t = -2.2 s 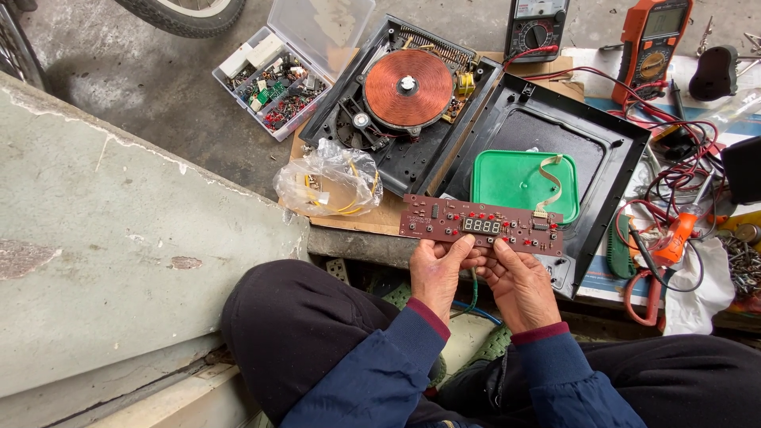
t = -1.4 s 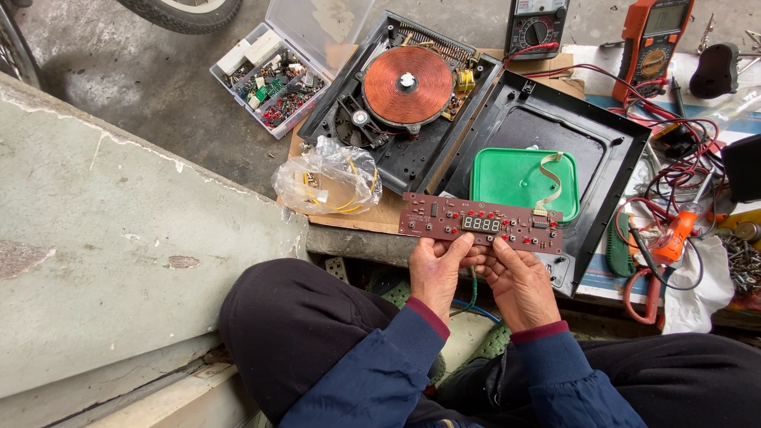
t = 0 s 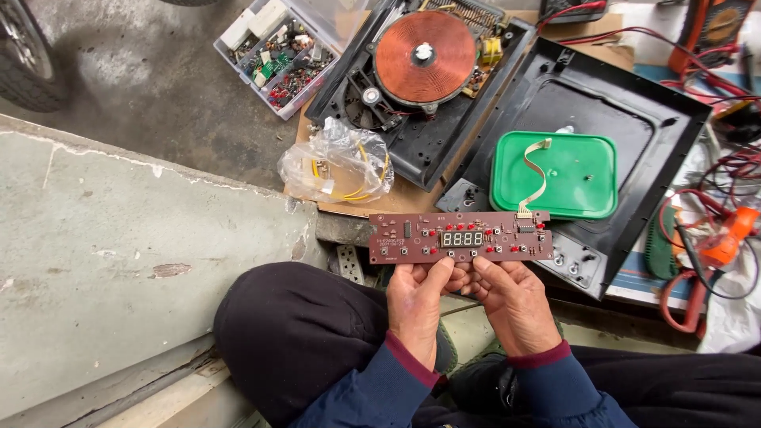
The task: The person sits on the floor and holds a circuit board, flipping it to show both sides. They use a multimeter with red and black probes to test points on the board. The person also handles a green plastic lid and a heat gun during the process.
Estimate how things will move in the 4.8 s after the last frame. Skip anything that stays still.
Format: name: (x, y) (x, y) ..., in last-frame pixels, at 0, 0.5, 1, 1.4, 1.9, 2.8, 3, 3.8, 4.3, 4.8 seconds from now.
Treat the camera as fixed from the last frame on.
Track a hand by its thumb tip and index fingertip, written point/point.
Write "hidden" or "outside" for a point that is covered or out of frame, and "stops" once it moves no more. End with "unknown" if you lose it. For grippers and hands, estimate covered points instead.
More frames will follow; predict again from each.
maroon and green circuit board with display: (460, 238) (439, 238) (434, 240) stops
left hand: (446, 264)/(444, 255) (426, 265)/(422, 254) (423, 265)/(417, 255) (422, 267)/(415, 257) (419, 267)/(413, 254) stops
right hand: (486, 265)/(476, 266) (461, 263)/(451, 262) (456, 263)/(446, 263) (454, 265)/(444, 263) stops

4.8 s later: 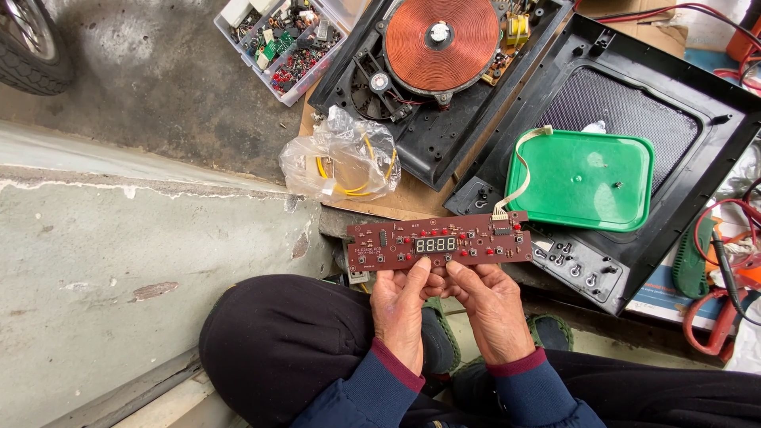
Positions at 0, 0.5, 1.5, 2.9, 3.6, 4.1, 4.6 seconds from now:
maroon and green circuit board with display: (439, 243) (439, 242) (439, 238) (476, 226) (588, 236) (632, 250) (612, 239)
left hand: (424, 266)/(418, 253) (424, 266)/(419, 253) (424, 263)/(420, 249) (438, 283)/(439, 265) (514, 270)/(534, 259) (552, 296)/(593, 286) (564, 294)/(567, 280)
right hand: (458, 269)/(449, 263) (457, 268)/(449, 262) (457, 265)/(450, 258) (487, 256)/(481, 249) (586, 269)/(576, 269) (622, 286)/(609, 274) (616, 270)/(604, 272)

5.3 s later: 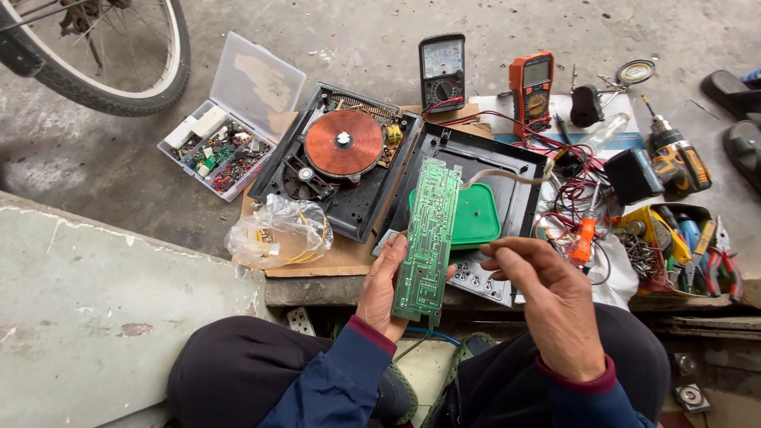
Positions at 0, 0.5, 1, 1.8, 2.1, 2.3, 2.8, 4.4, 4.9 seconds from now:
maroon and green circuit board with display: (428, 241) (442, 222) (374, 116) (414, 195) (416, 201) (421, 210) (427, 215) (437, 212) (437, 212)
red multimeter probe: (549, 141) (549, 141) (549, 141) (549, 141) (549, 126) (553, 126) (556, 126) (556, 112) (681, 106)
black multimeter probe: hidden hidden hidden hidden (544, 138) (549, 137) (552, 138) hidden (679, 153)
left hand: (403, 243)/(413, 234) (414, 233)/(421, 220) (362, 140)/(357, 131) (400, 199)/(402, 198) (405, 203)/(407, 205) (410, 209)/(412, 213) (414, 214)/(415, 222) (582, 163)/(577, 185) (537, 202)/(555, 205)
right hand: (502, 262)/(492, 248) (466, 260)/(466, 234) (537, 215)/(536, 193) (588, 152)/(592, 160) (581, 157)/(580, 160) (585, 147)/(577, 153) (579, 131)/(583, 145) (593, 111)/(576, 99) outside/(748, 74)

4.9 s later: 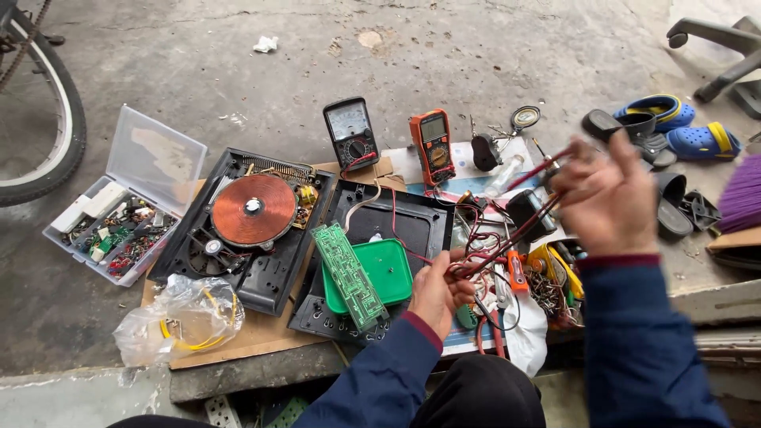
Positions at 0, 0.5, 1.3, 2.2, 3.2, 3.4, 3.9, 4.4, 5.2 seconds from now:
maroon and green circuit board with display: (350, 276) (350, 276) (350, 276) (347, 271) (350, 257) (348, 256) (342, 266) (337, 272) (336, 273)
red multimeter probe: (535, 171) (469, 245) (360, 366) hidden hidden (342, 313) (338, 321) (336, 329) (335, 332)
black multimeter probe: (547, 207) (483, 262) (381, 350) hidden hidden hidden hidden (363, 298) (361, 299)
left hand: (443, 253)/(461, 252) (481, 314)/(460, 361) (388, 365)/(399, 356) (337, 300)/(342, 292) (341, 285)/(340, 280) (346, 282)/(345, 280) (339, 290)/(338, 284) (338, 300)/(337, 292) (340, 302)/(339, 296)
right hand: (617, 133)/(585, 139) (649, 217)/(634, 196) (381, 352)/(366, 362) (367, 286)/(359, 279) (368, 276)/(364, 263) (370, 274)/(368, 261) (361, 292)/(358, 283) (355, 300)/(351, 294) (356, 304)/(350, 296)

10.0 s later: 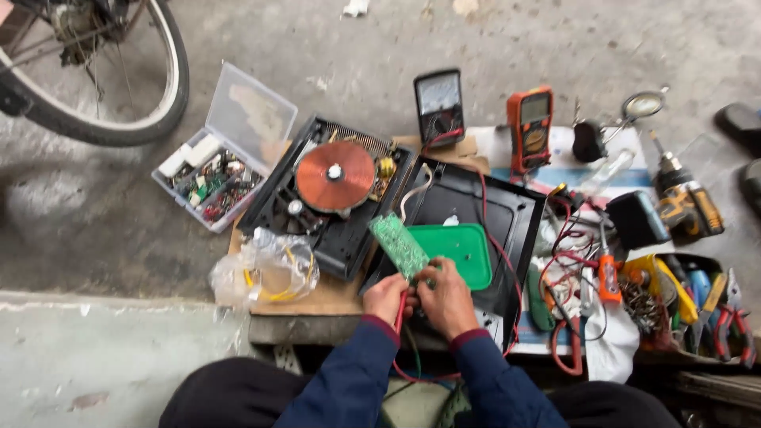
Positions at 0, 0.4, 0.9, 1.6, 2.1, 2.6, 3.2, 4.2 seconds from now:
left hand: (405, 284)/(405, 276) (404, 283)/(404, 276) (405, 284)/(405, 278) (404, 286)/(408, 279) (405, 287)/(409, 279) (403, 284)/(401, 277) (401, 285)/(401, 280) (392, 274)/(391, 268)
right hand: (421, 284)/(417, 283) (421, 284)/(415, 281) (421, 285)/(416, 284) (421, 288)/(419, 286) (421, 288)/(420, 286) (418, 286)/(412, 283) (420, 286)/(413, 281) (414, 271)/(408, 264)

